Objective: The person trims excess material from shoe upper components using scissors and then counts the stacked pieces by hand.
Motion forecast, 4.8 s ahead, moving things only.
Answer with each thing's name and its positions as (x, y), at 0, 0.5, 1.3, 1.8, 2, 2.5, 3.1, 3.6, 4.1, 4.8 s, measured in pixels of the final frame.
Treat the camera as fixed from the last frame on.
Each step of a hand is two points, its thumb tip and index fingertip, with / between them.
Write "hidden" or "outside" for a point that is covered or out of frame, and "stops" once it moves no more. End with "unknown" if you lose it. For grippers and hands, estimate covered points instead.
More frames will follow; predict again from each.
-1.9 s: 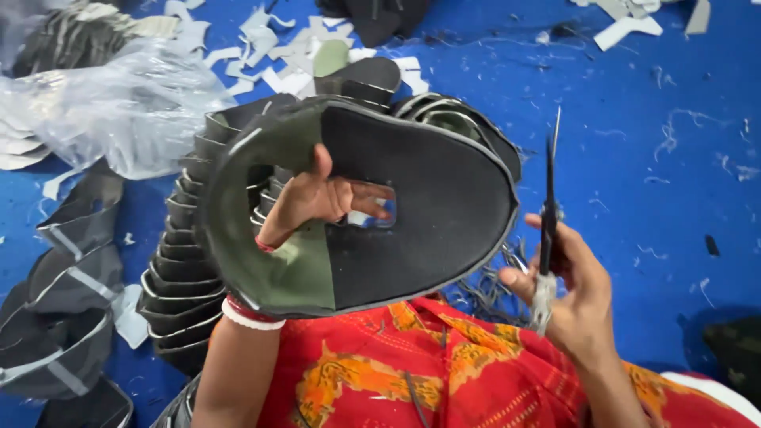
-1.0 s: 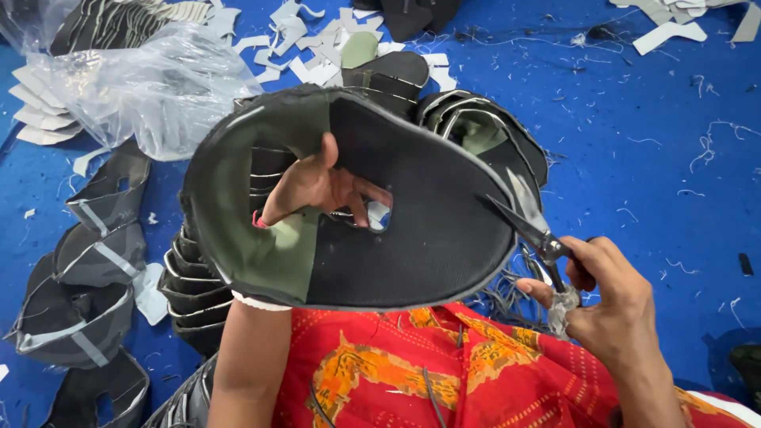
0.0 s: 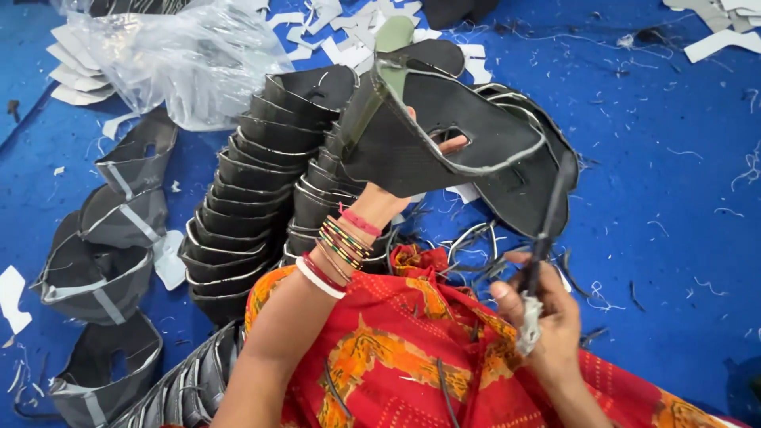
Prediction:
black-handled scissors: (541, 246) (520, 260) (666, 252) (622, 244) (627, 252) (591, 233) (634, 224) (533, 234) (565, 235) (528, 271)
black shoe upper with green lining: (434, 137) (438, 133) (539, 201) (485, 54) (327, 10) hidden hidden hidden hidden hidden
black shoe upper with green lining: (526, 178) (526, 178) (526, 178) (526, 178) (526, 178) (526, 178) (567, 228) (470, 276) (453, 301) (394, 261)
left hand: (404, 117)/(424, 139) (395, 99)/(449, 116) (498, 187)/(516, 115) (438, 53)/(433, 21) (328, 27)/outside (391, 65)/(388, 64) (503, 189)/(484, 177) (419, 161)/(441, 108) (458, 208)/(456, 191) (370, 125)/(373, 115)
right hand: (496, 289)/(507, 261) (541, 305)/(489, 297) (590, 267)/(620, 256) (570, 259)/(591, 247) (571, 267)/(589, 262) (541, 261)/(556, 246) (576, 239)/(614, 224) (488, 269)/(491, 251) (481, 261)/(527, 250) (502, 306)/(543, 257)

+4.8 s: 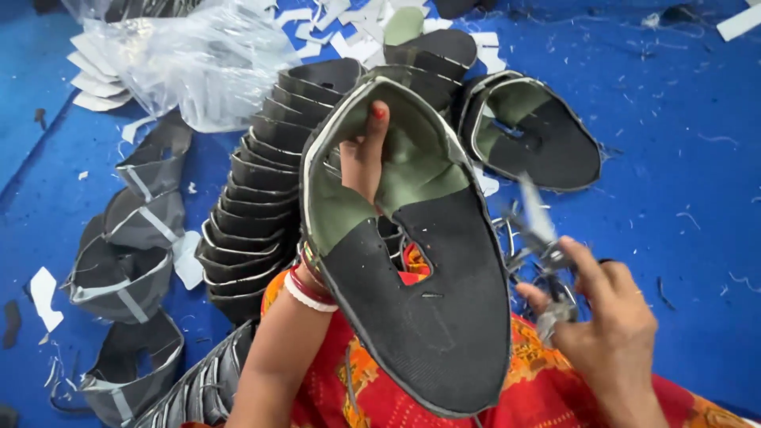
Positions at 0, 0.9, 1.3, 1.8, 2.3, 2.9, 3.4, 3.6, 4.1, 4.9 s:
black-handled scissors: (552, 254) (542, 253) (539, 258) (547, 255) (533, 246) (544, 237) (497, 239) (504, 239) (509, 238) (512, 239)
black shoe upper with green lining: (410, 250) (424, 274) (421, 290) (430, 295) (415, 273) (404, 278) (361, 259) (383, 263) (371, 280) (365, 255)
left hand: (380, 109)/(383, 99) (419, 138)/(423, 129) (440, 158)/(443, 154) (463, 175)/(463, 169) (433, 129)/(450, 130) (458, 146)/(461, 143) (416, 126)/(429, 128) (427, 157)/(433, 127) (436, 149)/(432, 139) (431, 128)/(421, 122)
right hand: (525, 292)/(568, 240) (530, 269)/(556, 242) (547, 286)/(554, 251) (558, 285)/(566, 247) (513, 275)/(548, 247) (530, 261)/(555, 248) (474, 293)/(482, 275) (477, 281)/(511, 258) (483, 267)/(517, 238) (493, 262)/(526, 240)

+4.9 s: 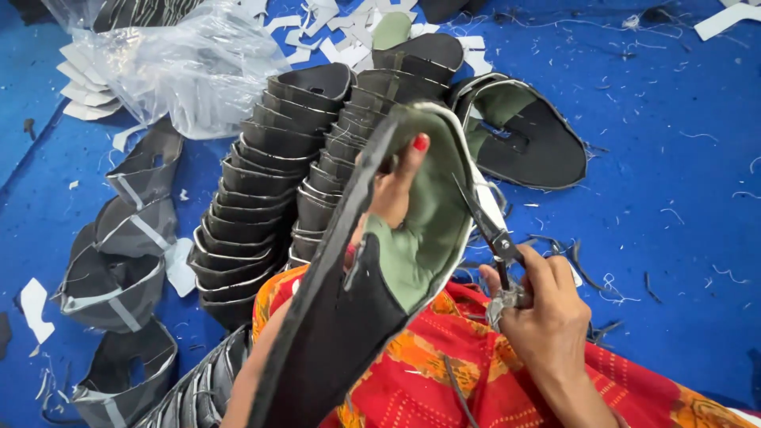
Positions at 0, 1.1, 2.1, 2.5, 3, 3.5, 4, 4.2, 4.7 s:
black-handled scissors: (503, 246) (513, 248) (518, 244) (513, 242) (536, 227) (496, 252) (500, 253) (505, 248) (677, 220)
black shoe upper with green lining: (363, 267) (331, 224) (318, 197) (393, 145) (409, 139) (336, 229) (326, 236) (323, 226) (504, 210)
left hand: (420, 142)/(411, 137) (424, 164)/(425, 160) (427, 164)/(426, 150) (453, 163)/(479, 200) (466, 168)/(483, 207) (369, 161)/(367, 146) (279, 312)/(280, 276) (344, 221)/(327, 198) (528, 286)/(542, 292)
right hand: (486, 270)/(517, 247) (497, 270)/(531, 243) (501, 272)/(524, 256) (494, 279)/(508, 264) (504, 271)/(520, 258) (471, 292)/(505, 267) (474, 281)/(504, 265) (486, 275)/(506, 263) (600, 259)/(618, 230)

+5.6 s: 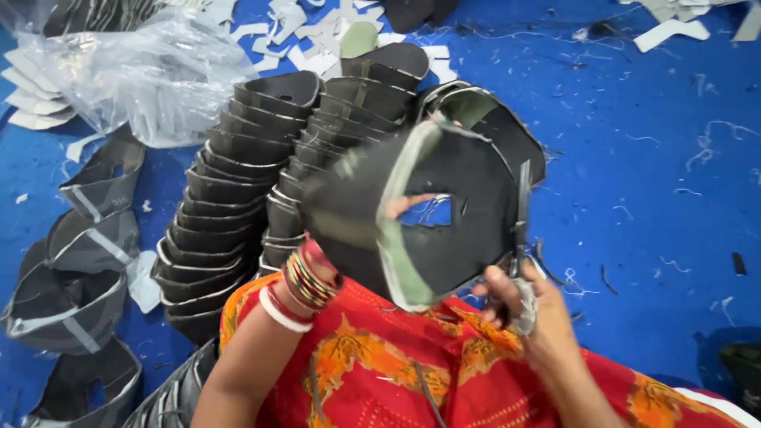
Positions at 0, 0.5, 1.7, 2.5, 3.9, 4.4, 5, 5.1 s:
black-handled scissors: (520, 252) (537, 252) (537, 252) (539, 246) (554, 215) (613, 206) (609, 214) (587, 234)
black shoe upper with green lining: (416, 214) (387, 234) (415, 259) (421, 262) (450, 169) (511, 211) (456, 199) (455, 200)
left hand: (389, 161)/(400, 120) (365, 144)/(403, 134) (420, 173)/(442, 169) (429, 174)/(458, 186) (457, 183)/(460, 151) (443, 248)/(473, 227) (394, 152)/(459, 180) (395, 148)/(457, 180)
right hand: (491, 272)/(493, 275) (529, 271)/(551, 239) (531, 272)/(542, 248) (526, 263)/(543, 243) (524, 252)/(557, 212) (540, 248)/(565, 228) (550, 251)/(590, 215) (567, 251)/(611, 216)

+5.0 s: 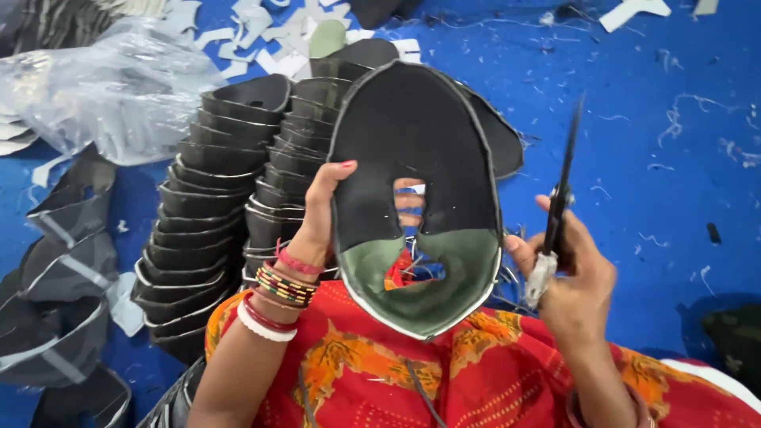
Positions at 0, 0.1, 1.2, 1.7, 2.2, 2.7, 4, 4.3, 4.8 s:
black-handled scissors: (559, 200) (542, 222) (533, 210) (593, 181) (597, 219) (588, 211) (529, 208) (503, 218) (466, 280)
black shoe upper with green lining: (414, 202) (410, 204) (424, 210) (432, 222) (457, 229) (209, 36) (246, 96) stops
black shoe upper with green lining: (497, 137) (497, 137) (497, 137) (497, 137) (497, 137) (497, 137) (420, 230) (391, 266) (245, 242)
left hand: (344, 163)/(415, 183) (346, 160)/(414, 183) (352, 160)/(415, 188) (377, 176)/(434, 206) (459, 336)/(471, 300) (246, 92)/(251, 78) (401, 212)/(394, 134) (384, 221)/(395, 149) (144, 149)/(180, 120)
right hand: (510, 242)/(543, 203) (527, 240)/(561, 201) (522, 234)/(544, 198) (544, 224)/(548, 193) (550, 237)/(565, 225) (548, 243)/(557, 227) (485, 247)/(505, 220) (459, 264)/(480, 241) (438, 335)/(455, 266)

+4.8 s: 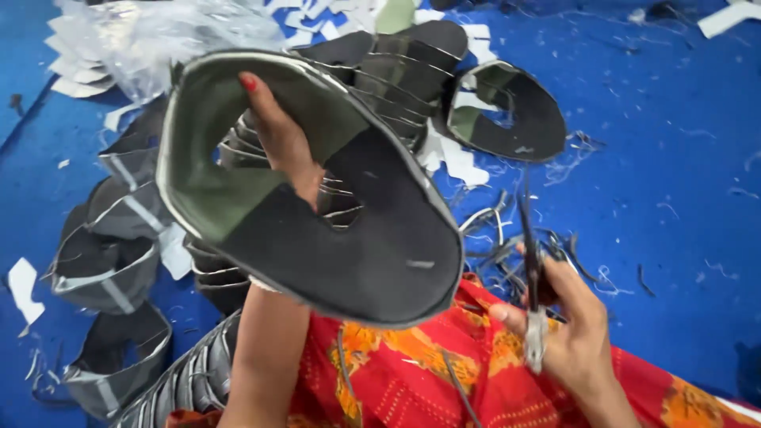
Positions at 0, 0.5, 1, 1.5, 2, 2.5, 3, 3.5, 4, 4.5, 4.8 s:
black-handled scissors: (533, 262) (499, 263) (514, 259) (527, 254) (537, 255) (537, 254) (553, 253) (531, 246) (538, 243) (568, 229) (555, 220)
black shoe upper with green lining: (315, 190) (324, 199) (347, 210) (361, 213) (397, 237) (415, 255) (408, 271) (434, 271) (439, 288) (419, 275) (478, 286)
left hand: (245, 83)/(274, 63) (238, 102)/(281, 65) (276, 98)/(303, 72) (300, 101)/(309, 80) (349, 119)/(364, 102) (393, 131)/(405, 127) (408, 142)/(407, 132) (443, 151)/(446, 140) (464, 172)/(466, 165) (471, 164)/(469, 165) (501, 210)/(495, 165)
right hand: (494, 309)/(521, 246) (478, 297)/(512, 251) (503, 278)/(528, 249) (517, 273)/(544, 239) (550, 283)/(552, 244) (529, 271)/(553, 242) (525, 279)/(543, 249) (522, 270)/(553, 243) (521, 266)/(547, 244) (511, 270)/(535, 238) (515, 261)/(524, 245)

